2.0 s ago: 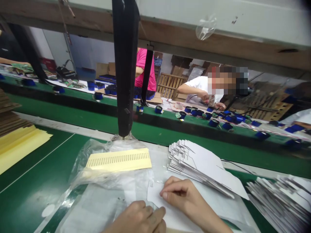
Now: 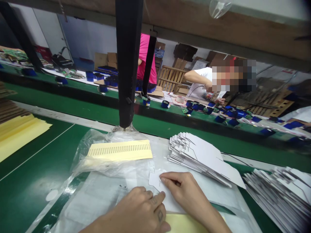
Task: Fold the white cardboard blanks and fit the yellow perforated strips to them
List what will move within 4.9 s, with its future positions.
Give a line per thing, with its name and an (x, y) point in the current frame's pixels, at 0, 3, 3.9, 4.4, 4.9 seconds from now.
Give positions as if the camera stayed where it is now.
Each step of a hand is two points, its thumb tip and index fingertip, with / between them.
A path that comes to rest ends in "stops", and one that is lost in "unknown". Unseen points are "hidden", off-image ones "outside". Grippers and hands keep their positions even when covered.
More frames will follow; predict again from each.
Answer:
yellow label sheet: (183, 224) (183, 201) (177, 200) (182, 215) (184, 218)
left hand: (164, 222)/(157, 214) (162, 198)/(161, 205) (160, 185)/(158, 194) (159, 207)/(160, 207) (157, 212)/(159, 209)
right hand: (162, 178)/(158, 183) (165, 206)/(161, 195) (172, 190)/(164, 193) (168, 175)/(167, 185) (166, 178)/(167, 187)

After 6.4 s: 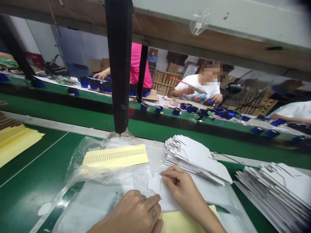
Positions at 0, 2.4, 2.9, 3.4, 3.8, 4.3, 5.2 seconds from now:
yellow label sheet: (180, 222) hidden hidden (181, 209) (172, 202) (178, 206) (175, 215)

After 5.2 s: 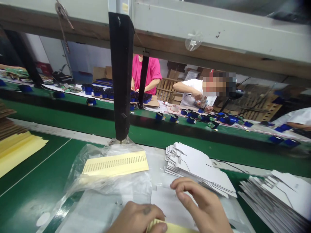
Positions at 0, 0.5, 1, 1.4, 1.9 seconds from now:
yellow label sheet: (176, 228) (173, 229) outside stops
left hand: (158, 220)/(161, 224) (168, 224)/(159, 218) (161, 224)/(157, 230) stops
right hand: (178, 189)/(176, 197) (165, 192)/(167, 201) (167, 197)/(166, 202) (167, 195)/(166, 201) (166, 197)/(164, 204)

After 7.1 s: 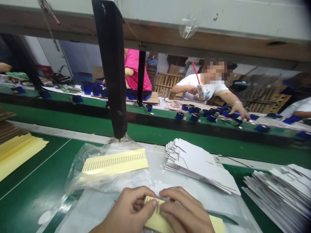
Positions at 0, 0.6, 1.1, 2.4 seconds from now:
yellow label sheet: (177, 220) (183, 232) outside outside
left hand: (156, 199)/(158, 206) (168, 222)/(161, 212) (150, 222)/(153, 225) (153, 229)/(155, 231)
right hand: (167, 208)/(162, 214) (164, 187)/(164, 194) (158, 186)/(161, 203) (159, 189)/(159, 203)

